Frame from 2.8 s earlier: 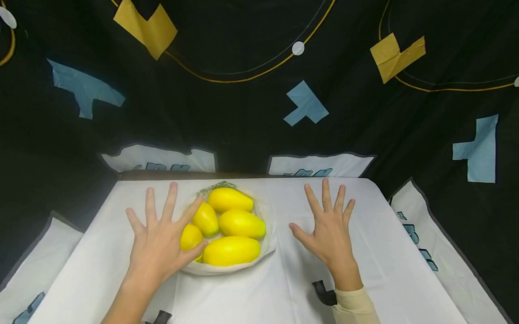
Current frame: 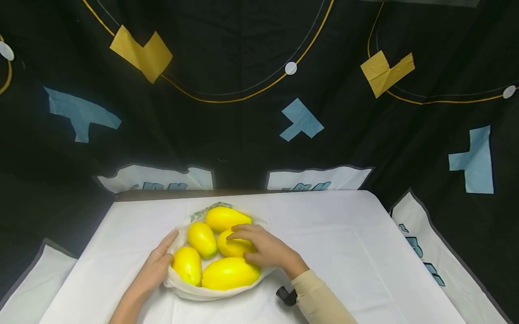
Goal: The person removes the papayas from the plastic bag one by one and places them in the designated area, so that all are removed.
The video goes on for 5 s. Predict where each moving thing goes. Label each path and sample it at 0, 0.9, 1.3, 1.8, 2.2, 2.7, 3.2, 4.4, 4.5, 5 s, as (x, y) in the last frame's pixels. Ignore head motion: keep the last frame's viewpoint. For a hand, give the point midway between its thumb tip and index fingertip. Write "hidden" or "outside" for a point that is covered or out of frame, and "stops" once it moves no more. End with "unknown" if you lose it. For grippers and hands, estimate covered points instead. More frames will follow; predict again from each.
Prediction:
yellow papaya with green tip: (238, 244) (239, 244) (243, 239) (263, 221) (282, 212) (297, 218) (303, 226) stops
right hand: (232, 245) (231, 244) (235, 238) (255, 218) (275, 207) (288, 209) (294, 213) (292, 201) (288, 200) (265, 207)

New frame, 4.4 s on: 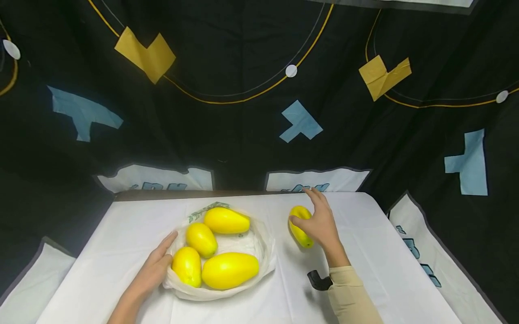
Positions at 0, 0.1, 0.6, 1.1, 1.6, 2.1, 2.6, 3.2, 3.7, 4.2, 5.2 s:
large yellow papaya: (230, 271) (230, 271) (230, 271) (230, 271) (230, 271) (230, 271) (230, 272) (231, 266) (245, 240) (264, 228) (295, 219)
right hand: (291, 201) (287, 200) (265, 207) (242, 221) (224, 244) (219, 261) (218, 270) (220, 260) (237, 235) (254, 221) (286, 207)

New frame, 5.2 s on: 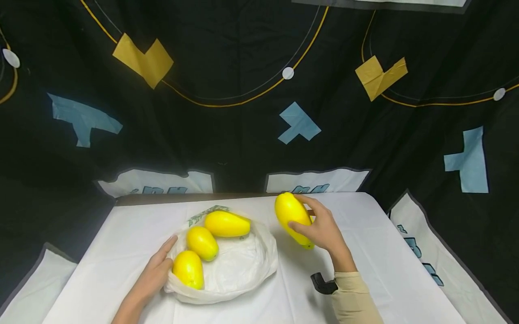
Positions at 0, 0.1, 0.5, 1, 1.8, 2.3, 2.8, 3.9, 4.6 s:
large yellow papaya: (294, 221) (297, 220) (310, 218) (321, 222) (333, 236) stops
right hand: (285, 208) (288, 208) (302, 207) (313, 211) (323, 223) (324, 224) (328, 213) (300, 201) (274, 202)

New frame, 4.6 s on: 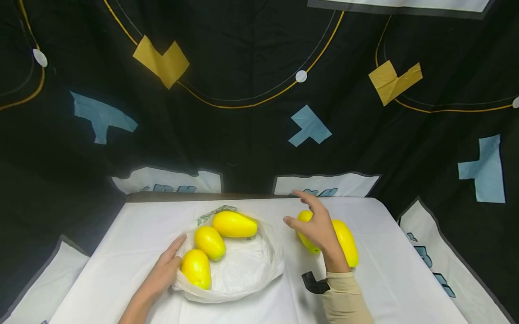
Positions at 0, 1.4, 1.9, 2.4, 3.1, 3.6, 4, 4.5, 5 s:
right hand: (283, 204) (236, 209) (227, 215) (223, 218) (222, 223) (224, 225) (226, 228) (227, 228) (230, 228)

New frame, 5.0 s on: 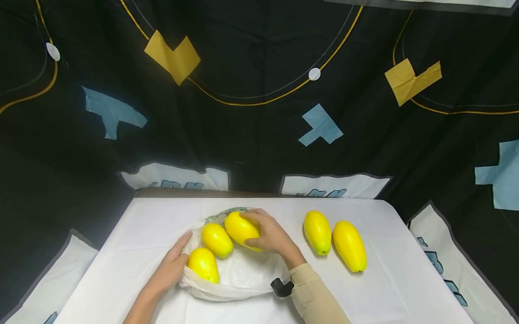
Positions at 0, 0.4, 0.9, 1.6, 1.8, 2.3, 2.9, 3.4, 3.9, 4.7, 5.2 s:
tapered yellow papaya: (244, 230) (251, 228) (268, 220) (302, 215) (312, 214) (335, 214) (358, 221) (372, 228) (377, 238) (380, 248) (379, 249)
right hand: (237, 227) (244, 224) (262, 214) (295, 208) (304, 208) (327, 207) (351, 213) (364, 220) (369, 228) (371, 238) (374, 231)

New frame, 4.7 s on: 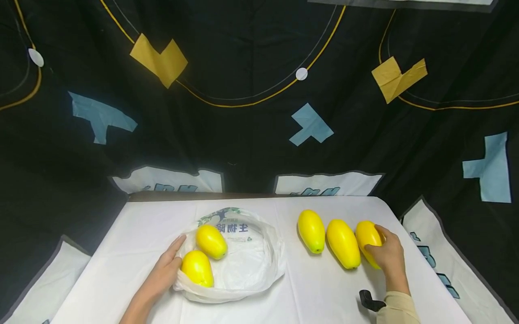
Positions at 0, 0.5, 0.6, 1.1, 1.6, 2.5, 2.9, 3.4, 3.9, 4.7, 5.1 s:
right hand: (364, 235) (367, 227) (366, 224) (349, 204) (322, 192) (279, 187) (266, 190) (247, 197) (235, 203) (214, 219) (205, 230)

